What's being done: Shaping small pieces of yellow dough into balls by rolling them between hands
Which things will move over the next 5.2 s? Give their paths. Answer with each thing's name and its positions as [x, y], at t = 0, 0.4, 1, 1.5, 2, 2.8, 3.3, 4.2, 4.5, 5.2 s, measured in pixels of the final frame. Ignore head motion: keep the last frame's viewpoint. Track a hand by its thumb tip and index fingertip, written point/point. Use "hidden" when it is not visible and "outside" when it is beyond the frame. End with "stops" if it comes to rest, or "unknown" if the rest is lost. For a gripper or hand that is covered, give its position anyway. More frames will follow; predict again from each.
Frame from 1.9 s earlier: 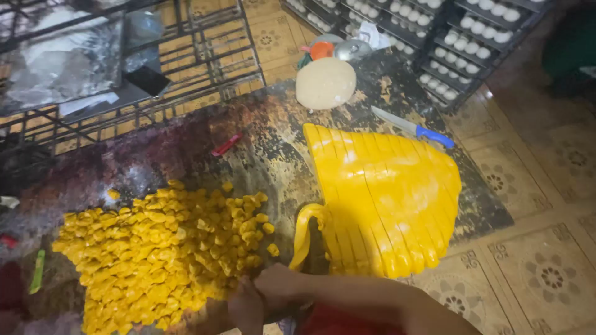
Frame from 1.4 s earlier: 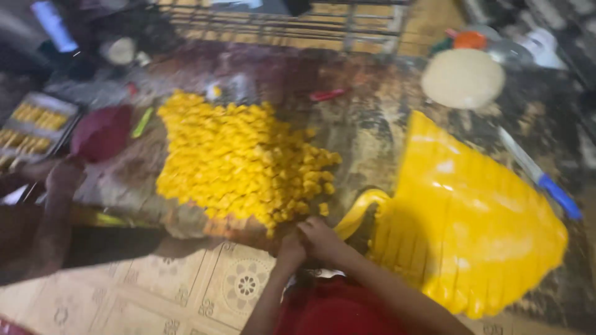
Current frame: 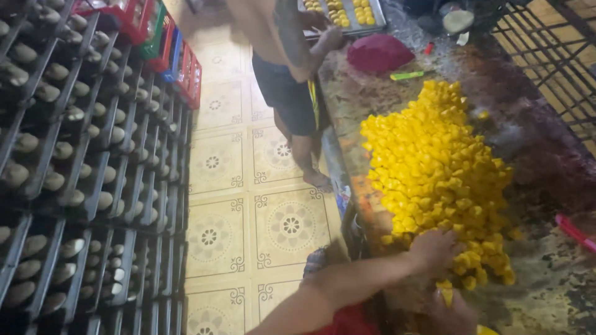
curled yellow dough strip: [447, 294] [456, 303] [472, 319] outside outside outside outside [474, 333] [483, 334] outside
left hand: [460, 261]/[460, 245] [442, 292]/[426, 295] [449, 286]/[457, 277] [438, 276]/[428, 276] [406, 278]/[404, 278] [425, 278]/[430, 264] [410, 267]/[418, 257] [425, 285]/[412, 286] [458, 258]/[440, 258] [461, 260]/[439, 261]
right hand: [437, 296]/[443, 290] [431, 316]/[435, 294] [441, 296]/[455, 290] [416, 295]/[421, 294] [426, 293]/[428, 298] [429, 303]/[429, 306] [482, 328]/[476, 314] [413, 297]/[426, 282] [417, 295]/[422, 295] [418, 292]/[432, 305]

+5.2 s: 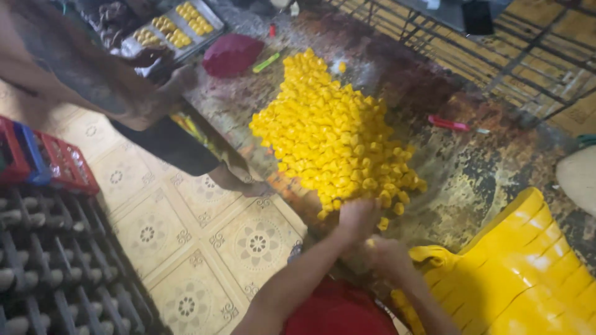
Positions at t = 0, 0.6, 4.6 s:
curled yellow dough strip: [424, 253] [424, 256] [466, 262]
left hand: [379, 203]/[365, 214] [379, 229]/[381, 222] [367, 222]/[371, 211]
right hand: [364, 249]/[380, 252] [371, 251]/[380, 251] [422, 229]/[408, 222]

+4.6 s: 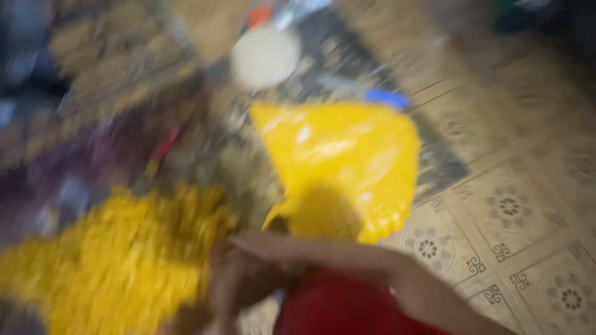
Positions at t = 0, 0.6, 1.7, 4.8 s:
curled yellow dough strip: [273, 216] [256, 264] [269, 257] [286, 241]
left hand: [240, 254]/[233, 243] [245, 290]/[242, 286] unknown
right hand: [230, 249]/[221, 258] [267, 251]/[260, 236] [288, 236]/[278, 237] [249, 290]/[245, 285]

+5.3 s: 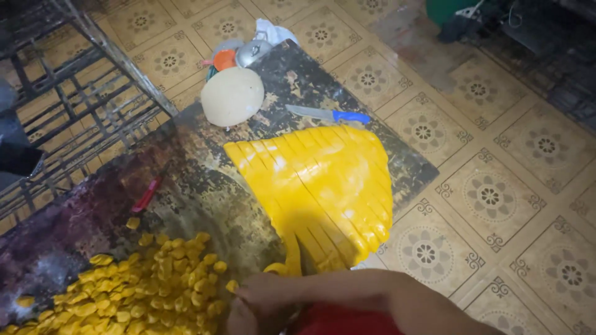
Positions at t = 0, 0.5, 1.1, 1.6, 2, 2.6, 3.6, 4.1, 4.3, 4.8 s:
curled yellow dough strip: [274, 269] [272, 270] [270, 272] [270, 289] [260, 272] [280, 282] hidden hidden hidden hidden
short yellow dough strip: [292, 253] [292, 253] [292, 253] [292, 253] hidden hidden [284, 245] [281, 250] [280, 255] [277, 274]
left hand: [241, 301]/[236, 296] [205, 297]/[187, 288] [227, 296]/[237, 310] [195, 311]/[198, 310] [249, 305]/[251, 303] [205, 308]/[180, 303] [246, 291]/[247, 288] [198, 298]/[187, 294] [252, 302]/[240, 287] [223, 321]/[224, 317]
right hand: [227, 311]/[226, 306] [218, 311]/[204, 319] [241, 319]/[248, 307] [239, 290]/[240, 280] [261, 301]/[240, 294] [240, 280]/[232, 272] [257, 298]/[248, 285] [244, 303]/[245, 298] [259, 309]/[237, 297] [286, 273]/[283, 265]

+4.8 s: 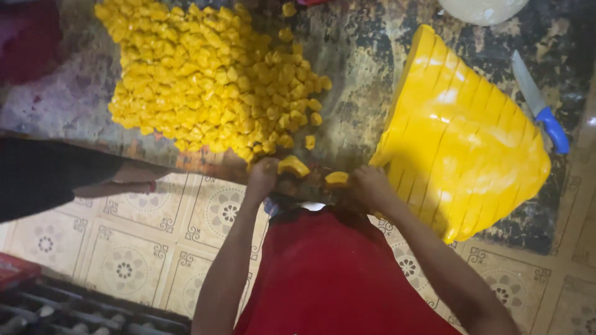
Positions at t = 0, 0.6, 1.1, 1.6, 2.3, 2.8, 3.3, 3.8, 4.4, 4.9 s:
short yellow dough strip: [339, 178] [358, 177] [349, 178] [349, 178] [358, 179] [355, 176] [370, 176] stops
left hand: [280, 164]/[280, 161] [288, 156]/[286, 169] [297, 184]/[296, 177] [253, 141]/[250, 147] [269, 164]/[270, 184] [292, 199]/[299, 192] [238, 162]/[238, 177] [285, 195]/[290, 187] [395, 139]/[389, 134] [445, 30]/[429, 15]
right hand: [349, 186]/[354, 178] [293, 184]/[298, 177] [280, 209]/[280, 185] [274, 195]/[283, 195] [282, 191]/[287, 189] [293, 212]/[292, 203] [247, 197]/[264, 201] [286, 190]/[287, 197] [423, 161]/[424, 151] [452, 49]/[457, 28]

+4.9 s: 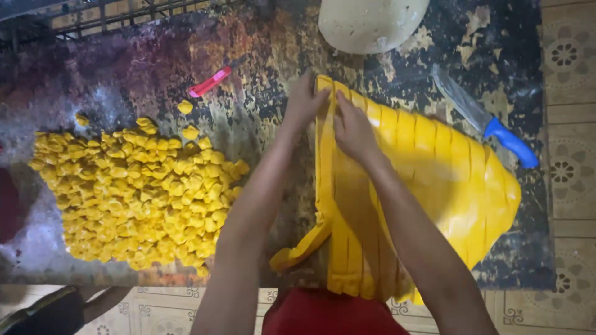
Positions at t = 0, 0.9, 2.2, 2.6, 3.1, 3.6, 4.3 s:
long yellow dough strip: [324, 149] [275, 234] [304, 240] [296, 245] [302, 242] [304, 234] [314, 220]
left hand: [331, 91]/[314, 76] [224, 294]/[219, 276] [216, 312]/[234, 320] [201, 313]/[187, 301] [217, 301]/[229, 301] [246, 288]/[254, 288] [263, 278]/[263, 273]
right hand: [339, 117]/[338, 92] [315, 219]/[324, 198] [244, 317]/[257, 304] [222, 319]/[224, 301] [242, 314]/[253, 300] [253, 306]/[239, 298] [262, 290]/[251, 275]

